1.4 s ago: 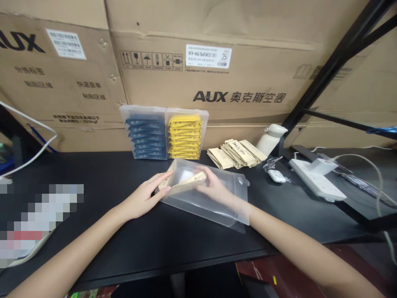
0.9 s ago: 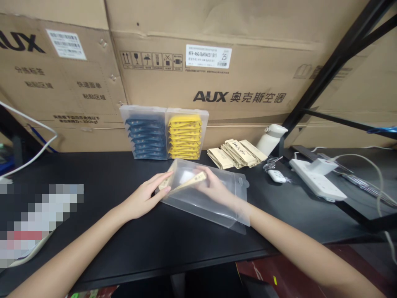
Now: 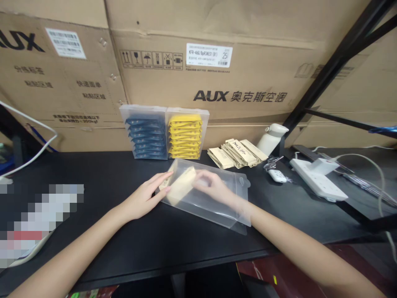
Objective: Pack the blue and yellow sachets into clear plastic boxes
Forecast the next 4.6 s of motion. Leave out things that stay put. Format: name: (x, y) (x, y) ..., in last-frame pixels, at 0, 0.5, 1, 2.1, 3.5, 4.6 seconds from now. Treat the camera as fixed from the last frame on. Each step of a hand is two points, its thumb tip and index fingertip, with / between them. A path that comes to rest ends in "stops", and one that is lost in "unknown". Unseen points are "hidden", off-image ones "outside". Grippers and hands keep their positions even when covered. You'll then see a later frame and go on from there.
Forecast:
clear plastic box: (207, 196) (206, 196) (206, 195) (206, 195) (210, 197) (179, 176)
pale yellow sachet: (182, 185) (180, 188) (178, 187) (179, 181) (176, 180) (153, 169)
left hand: (169, 188)/(174, 172) (169, 188)/(174, 173) (168, 188)/(174, 173) (168, 189)/(173, 172) (173, 192)/(179, 176) (146, 172)/(152, 164)
right hand: (193, 184)/(194, 182) (192, 193)/(186, 177) (193, 190)/(186, 175) (197, 177)/(189, 172) (193, 184)/(183, 173) (216, 166)/(217, 159)

